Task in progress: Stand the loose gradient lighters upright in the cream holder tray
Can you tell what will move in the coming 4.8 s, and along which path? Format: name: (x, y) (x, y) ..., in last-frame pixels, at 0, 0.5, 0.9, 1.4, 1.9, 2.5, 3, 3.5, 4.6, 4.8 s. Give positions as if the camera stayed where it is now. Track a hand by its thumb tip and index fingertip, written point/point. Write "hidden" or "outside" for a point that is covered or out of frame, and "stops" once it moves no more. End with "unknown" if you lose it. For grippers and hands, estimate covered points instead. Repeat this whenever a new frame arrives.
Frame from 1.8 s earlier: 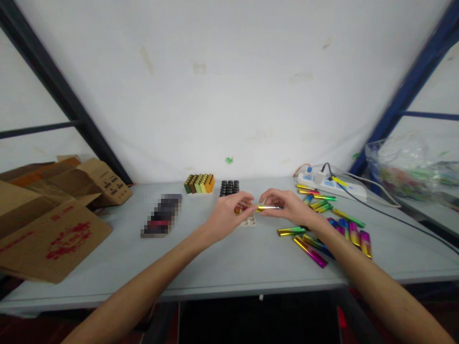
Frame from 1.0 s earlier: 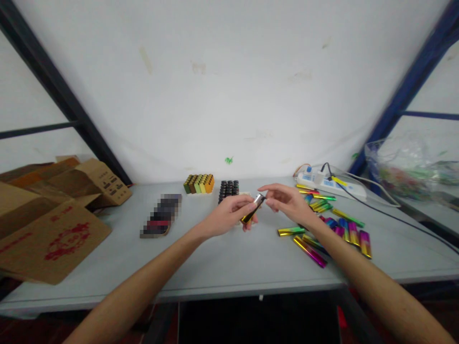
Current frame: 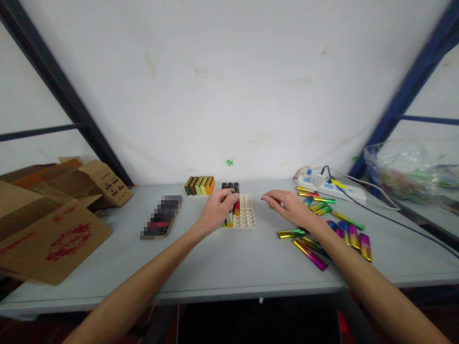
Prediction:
silver-gold gradient lighter: (232, 202) (231, 199) (232, 198) (233, 207) (235, 212) (235, 210) (236, 211) hidden hidden hidden
magenta-gold gradient lighter: (310, 254) (310, 254) (310, 254) (310, 254) (310, 254) (310, 254) (310, 254) (310, 254) (293, 238) (291, 236)
blue-gold gradient lighter: (316, 247) (316, 247) (316, 247) (316, 247) (316, 247) (316, 247) (316, 247) (316, 247) (313, 238) (311, 237)
left hand: (239, 194)/(229, 206) (239, 185)/(232, 194) (237, 183)/(238, 189) (244, 207)/(246, 205) (242, 210)/(244, 208) (242, 204)/(246, 201) (242, 203)/(243, 203) (243, 202)/(247, 200) (298, 235)/(294, 214) (294, 227)/(290, 211)
right hand: (265, 199)/(264, 205) (264, 200)/(264, 206) (264, 201)/(262, 207) (264, 203)/(262, 207) (274, 197)/(272, 200) (302, 198)/(296, 195) (297, 197)/(293, 195) (312, 193)/(306, 188) (292, 198)/(288, 198) (287, 192)/(285, 193)

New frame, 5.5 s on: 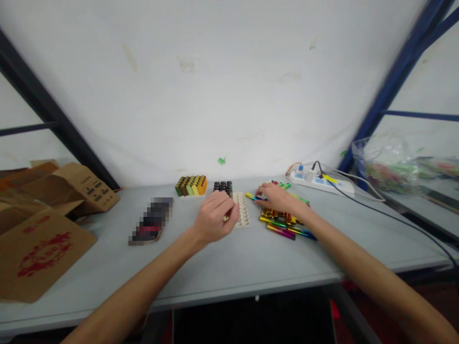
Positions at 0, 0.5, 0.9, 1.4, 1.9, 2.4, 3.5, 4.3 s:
blue-gold gradient lighter: (255, 198) (255, 190) (249, 203) (233, 199) (231, 205) (230, 205) (229, 212) (230, 214)
left hand: (236, 204)/(229, 219) (234, 197)/(232, 205) (252, 205)/(244, 200) (245, 203)/(239, 203) (235, 193)/(233, 214) (235, 194)/(233, 212) (234, 211)/(237, 209) (234, 214)/(235, 215)
right hand: (256, 201)/(257, 198) (259, 194)/(257, 189) (255, 205)/(252, 191) (266, 187)/(264, 187) (265, 188)/(264, 190) (265, 188)/(263, 190) (262, 199)/(262, 201) (257, 209)/(259, 206)

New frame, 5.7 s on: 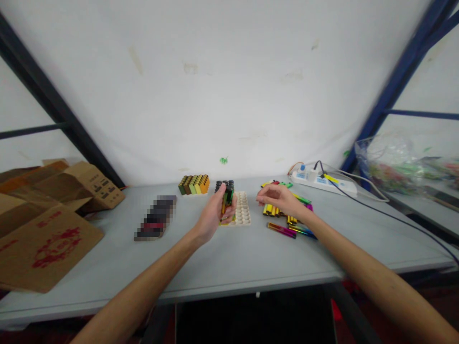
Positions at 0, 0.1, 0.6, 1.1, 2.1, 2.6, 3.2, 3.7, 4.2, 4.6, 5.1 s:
green-gold gradient lighter: (227, 200) (225, 202) (225, 203) (226, 194) (232, 216) stops
silver-gold gradient lighter: hidden hidden hidden hidden hidden hidden hidden (268, 207) (264, 192) (248, 194) (224, 200)
left hand: (228, 183)/(233, 205) (228, 185)/(228, 208) (230, 190)/(226, 209) (229, 186)/(231, 188) (236, 210)/(239, 209) (239, 206)/(240, 209) (241, 214)/(237, 212) (246, 213)/(248, 214) (246, 208)/(246, 200) (243, 198)/(240, 194) (228, 184)/(229, 186)
right hand: (258, 200)/(259, 201) (257, 201)/(258, 202) (256, 204)/(257, 206) (255, 204)/(255, 207) (264, 202)/(260, 198) (266, 216)/(262, 206) (268, 220)/(262, 207) (262, 215)/(260, 212) (271, 181)/(269, 191) (261, 198)/(256, 201) (255, 204)/(252, 206)

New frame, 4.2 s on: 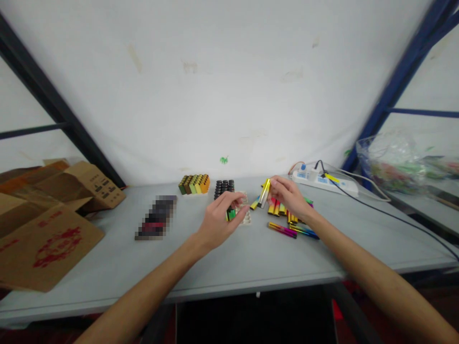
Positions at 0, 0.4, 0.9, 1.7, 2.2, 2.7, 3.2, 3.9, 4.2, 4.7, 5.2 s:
silver-gold gradient lighter: (265, 192) (248, 194) (224, 200) (221, 195) (218, 182) (243, 176) (238, 185) stops
blue-gold gradient lighter: (255, 204) (255, 204) (255, 204) (255, 204) (255, 204) (255, 204) (255, 203) (258, 204) (259, 199) (259, 194) (250, 187)
left hand: (246, 208)/(246, 200) (243, 198)/(240, 194) (228, 184)/(229, 186) (231, 190)/(223, 206) (232, 178)/(224, 189) (248, 170)/(245, 174) (238, 183)/(237, 184) (237, 185)/(237, 185) (238, 187)/(237, 187) (252, 174)/(252, 178) (257, 195)/(256, 191)
right hand: (271, 181)/(269, 190) (261, 198)/(256, 201) (255, 204)/(252, 205) (253, 210)/(251, 212) (255, 207)/(251, 209) (258, 202)/(255, 203) (259, 209)/(252, 204) (262, 205)/(256, 203) (263, 201)/(256, 200) (260, 193)/(262, 186) (267, 184)/(260, 177)

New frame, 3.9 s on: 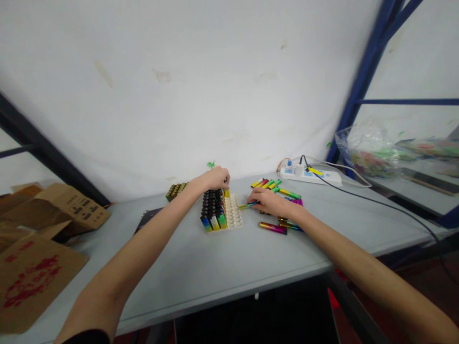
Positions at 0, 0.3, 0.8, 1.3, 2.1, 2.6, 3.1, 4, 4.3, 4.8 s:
blue-gold gradient lighter: (247, 205) (248, 201) (245, 196) (235, 191) (206, 195) (209, 190) (225, 186) (227, 191) stops
left hand: (226, 188)/(226, 188) (228, 191)/(227, 190) (238, 177)/(239, 180) (242, 198)/(242, 193) (210, 181)/(208, 202) (212, 179)/(218, 185) (229, 179)/(228, 177) (230, 187)/(230, 186) stops
right hand: (253, 206)/(247, 205) (253, 202)/(246, 202) (248, 195)/(249, 188) (252, 185)/(246, 179) (248, 193)/(246, 197) (248, 195)/(246, 198) (248, 196)/(243, 195) (253, 189)/(251, 191) (263, 187)/(254, 173) (257, 204)/(256, 198)

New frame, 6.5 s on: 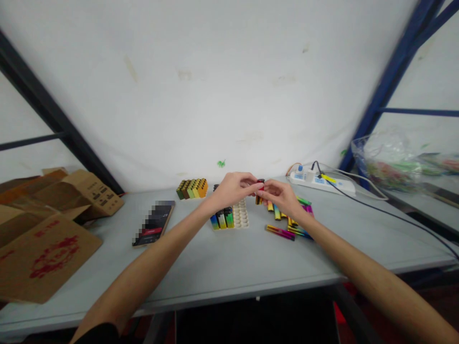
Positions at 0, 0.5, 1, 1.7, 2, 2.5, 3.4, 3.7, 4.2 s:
red-gold gradient lighter: (260, 190) (243, 178) (223, 186) (224, 187) (225, 188) (241, 189) (236, 195) stops
left hand: (263, 184)/(261, 187) (248, 166)/(244, 169) (233, 183)/(222, 197) (237, 186)/(229, 185) (235, 181)/(229, 184) (244, 180)/(243, 182) (240, 190)/(239, 191) (239, 186)/(238, 188) (233, 187)/(233, 191)
right hand: (258, 193)/(259, 193) (262, 186)/(262, 197) (260, 189)/(261, 199) (257, 194)/(260, 204) (257, 194)/(260, 205) (257, 196)/(260, 206) (265, 192)/(264, 195) (269, 194)/(265, 187) (265, 193)/(263, 185)

